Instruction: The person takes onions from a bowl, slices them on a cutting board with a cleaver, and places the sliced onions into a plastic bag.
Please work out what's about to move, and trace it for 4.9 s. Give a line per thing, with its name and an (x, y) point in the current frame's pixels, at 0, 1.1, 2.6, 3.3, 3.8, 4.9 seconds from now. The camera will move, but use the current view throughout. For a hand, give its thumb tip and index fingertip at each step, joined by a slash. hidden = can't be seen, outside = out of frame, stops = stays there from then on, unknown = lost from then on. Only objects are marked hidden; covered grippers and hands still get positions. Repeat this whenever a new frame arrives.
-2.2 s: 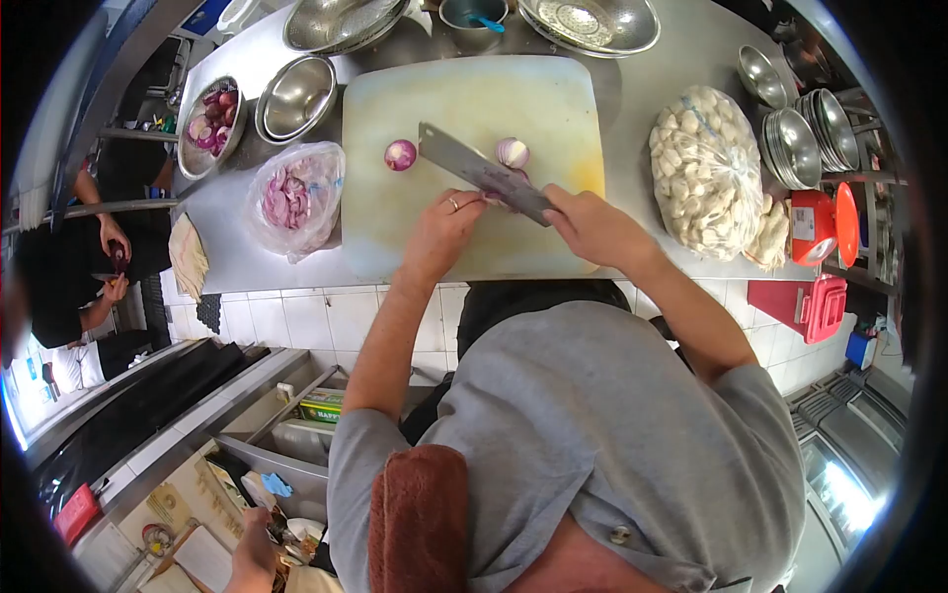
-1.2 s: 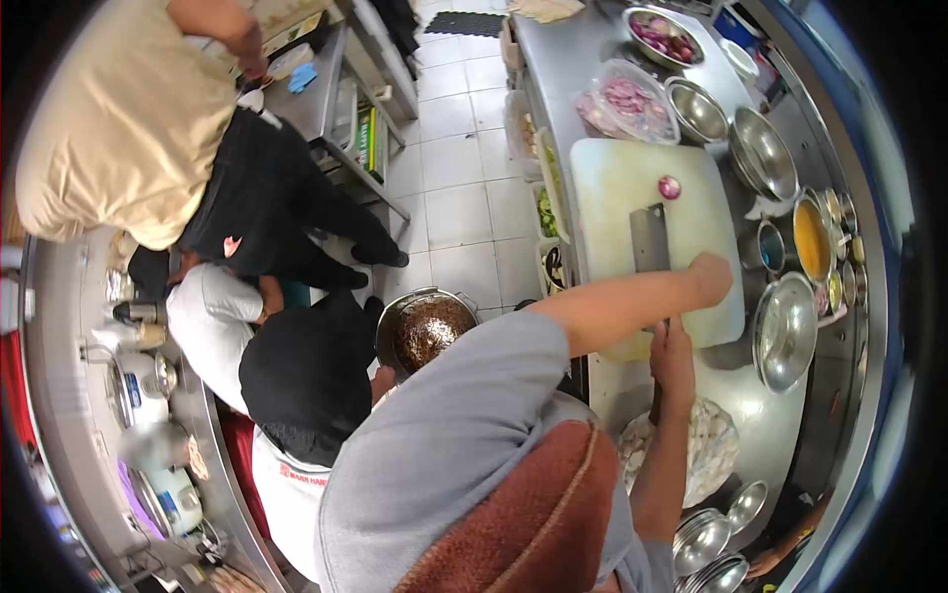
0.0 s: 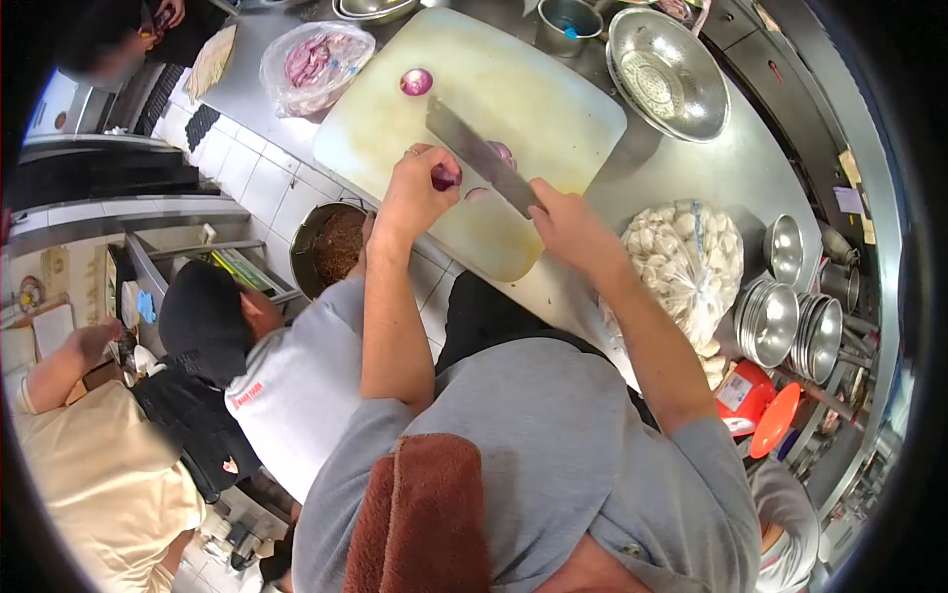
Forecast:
cleaver with wooden handle: (483, 157) (523, 159) (478, 157) (474, 159) (500, 158) (478, 162)
peeled red onion half: (444, 176) (463, 173) (472, 174) stops
left hand: (454, 189)/(453, 175) (470, 181)/(465, 160) (465, 177)/(472, 170) (463, 179)/(471, 173) (452, 161)/(453, 149) (456, 176)/(472, 176)
right hand: (534, 209)/(541, 197) (556, 210)/(560, 205) (529, 244)/(530, 228) (514, 240)/(517, 227) (533, 218)/(543, 213) (519, 240)/(525, 227)

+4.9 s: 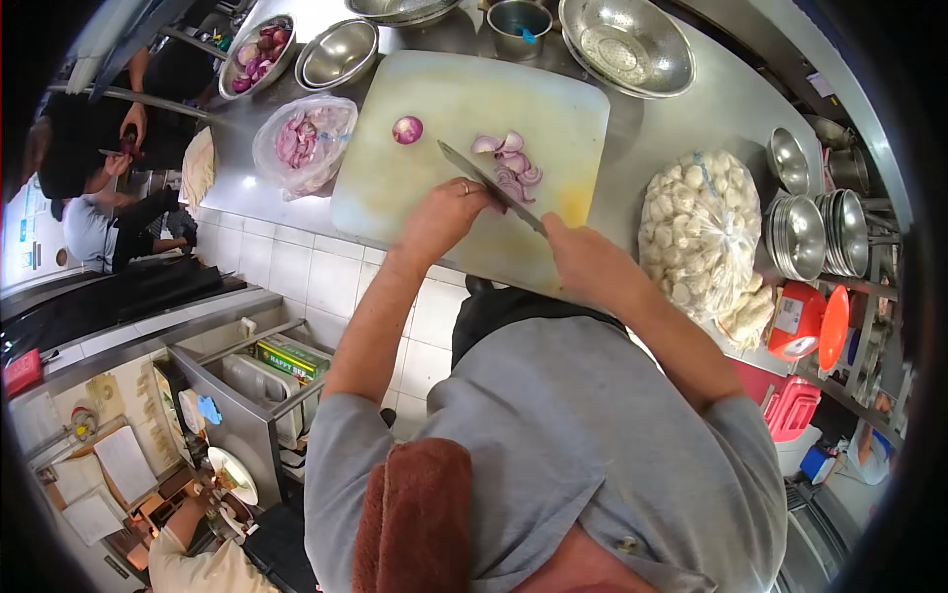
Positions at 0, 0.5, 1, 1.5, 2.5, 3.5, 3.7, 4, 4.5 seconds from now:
cleaver with wooden handle: (493, 188) (491, 187) (490, 189) (490, 190) (499, 177) (490, 173) (477, 185) (485, 196) (474, 192)
peeled red onion: (407, 130) (407, 130) (407, 130) (407, 130) (468, 201) (483, 206) (478, 212) stops
left hand: (477, 207)/(491, 201) (474, 206)/(486, 201) (478, 205)/(485, 203) (478, 206)/(485, 202) (472, 212)/(459, 187) (481, 215)/(486, 200) (474, 220)/(479, 206) stops
right hand: (555, 247)/(556, 234) (556, 247)/(556, 231) (551, 247)/(550, 233) (547, 241)/(551, 227) (552, 230)/(557, 214) (540, 215)/(542, 205) (538, 239)/(540, 224) (550, 262)/(545, 245) (543, 251)/(541, 236)

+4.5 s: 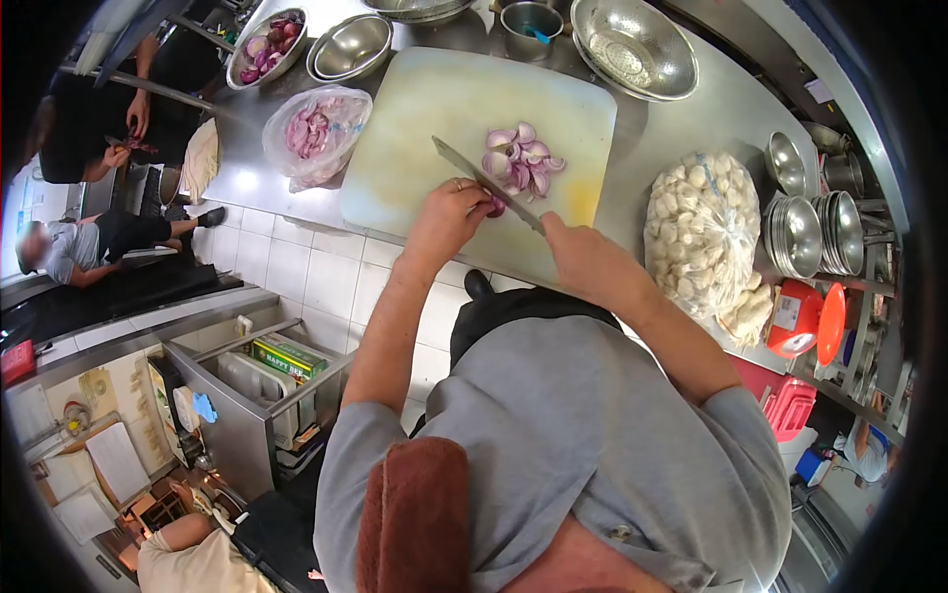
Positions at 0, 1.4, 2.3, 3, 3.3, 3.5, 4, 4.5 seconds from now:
cleaver with wooden handle: (489, 184) (481, 182) (479, 182) (485, 182) (482, 178) (482, 187) (475, 181) (466, 185)
left hand: (488, 206)/(491, 196) (477, 227)/(490, 221) (482, 212)/(488, 207) (477, 210)/(484, 207) stops
right hand: (556, 243)/(554, 229) (536, 227)/(541, 219) (539, 237)/(545, 228) (535, 228)/(541, 216) (534, 226)/(541, 218) (543, 240)/(551, 231) (534, 227)/(539, 214) (525, 234)/(529, 223)

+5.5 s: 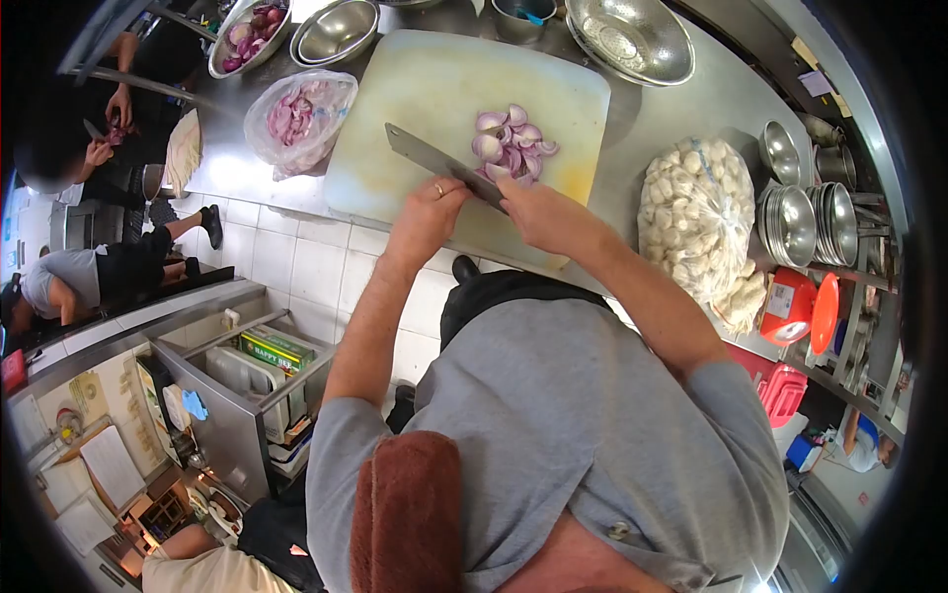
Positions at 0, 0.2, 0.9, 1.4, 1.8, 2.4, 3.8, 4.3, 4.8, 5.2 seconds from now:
cleaver with wooden handle: (447, 166) (476, 135) (485, 165) (499, 101) (479, 153) (463, 156) (453, 157) (472, 155) (484, 154) (473, 161)
peeled red onion half: (487, 147) (482, 138) (462, 104) (457, 185) (425, 177) (469, 186) (469, 188) (467, 187) (468, 185) (475, 180)
left hand: (460, 197)/(468, 192) (437, 183)/(448, 174) (483, 130)/(476, 106) (460, 191)/(454, 173) (435, 187)/(421, 172) (464, 192)/(468, 176) (470, 196)/(470, 186) (470, 191)/(469, 182) (455, 185)/(461, 175) (469, 185)/(472, 178)
right hand: (507, 205)/(511, 193) (532, 181)/(534, 167) (525, 190)/(521, 178) (550, 162)/(540, 139) (528, 195)/(523, 174) (522, 212)/(524, 200) (524, 226)/(515, 206) (523, 200)/(527, 190) (529, 199)/(536, 193) (540, 226)/(536, 211)

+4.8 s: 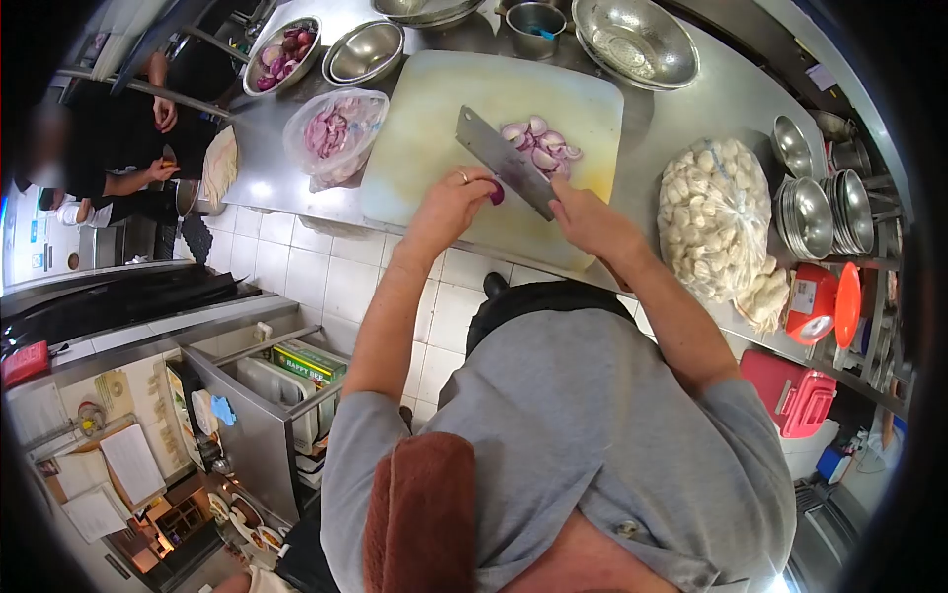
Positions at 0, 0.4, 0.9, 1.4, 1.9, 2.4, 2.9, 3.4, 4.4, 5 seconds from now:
cleaver with wooden handle: (508, 162) (498, 167) (484, 159) (487, 160) (482, 161) (482, 159) (482, 155) (492, 170) (548, 178) (586, 135)
pile of red onion slices: (542, 150) (542, 150) (542, 150) (542, 150) (542, 150) (542, 150) (542, 150) (542, 150) (515, 143) (536, 157)
right hand: (552, 203)/(559, 197) (563, 227)/(558, 213) (545, 215)/(544, 203) (543, 217)/(546, 206) (536, 208)/(539, 197) (541, 210)/(542, 197) (535, 202)/(538, 190) (546, 219)/(549, 202) (591, 192)/(577, 169) (632, 197)/(630, 171)

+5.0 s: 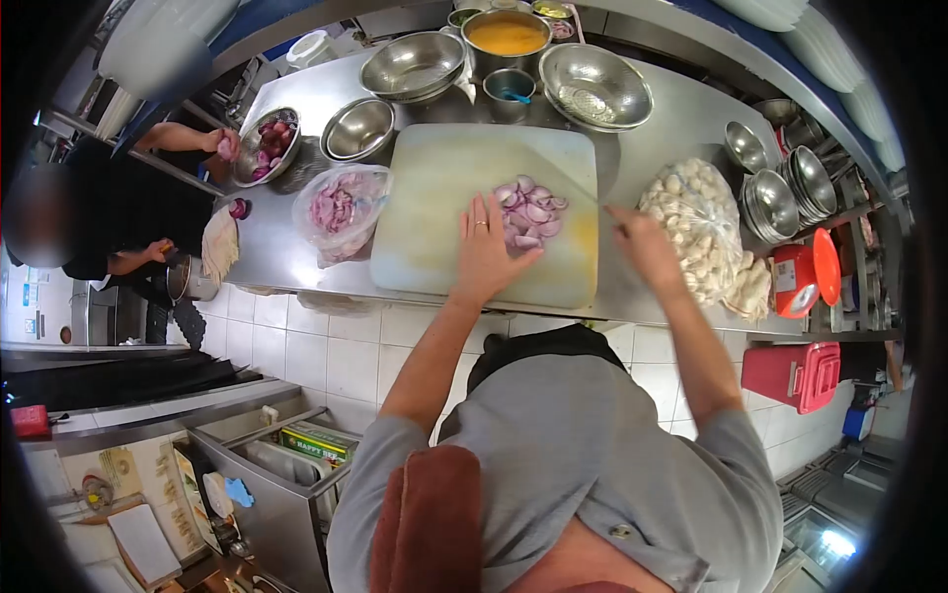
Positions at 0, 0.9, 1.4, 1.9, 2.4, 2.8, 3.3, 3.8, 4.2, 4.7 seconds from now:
cleaver with wooden handle: (570, 184) (570, 247) (571, 242) (358, 248) (364, 219) (411, 224) (603, 200) (565, 207) (591, 204) (581, 222)
pile of red onion slices: (529, 212) (537, 209) (537, 198) (332, 211) (338, 188) (343, 196) stops
left hand: (542, 255)/(495, 198) (559, 211)/(535, 190) (554, 193)/(534, 174) (349, 194)/(335, 187) (346, 176)/(340, 173) (313, 160)/(327, 171) (326, 165)/(329, 160) (483, 183)/(478, 163) (521, 192)/(516, 169) (506, 215)/(488, 198)
right hand: (618, 231)/(612, 208) (587, 283)/(587, 287) (590, 280)/(583, 278) (370, 253)/(375, 252) (393, 240)/(401, 242) (459, 254)/(459, 256) (619, 250)/(621, 249) (586, 254)/(586, 255) (614, 246)/(609, 250) (606, 264)/(605, 269)

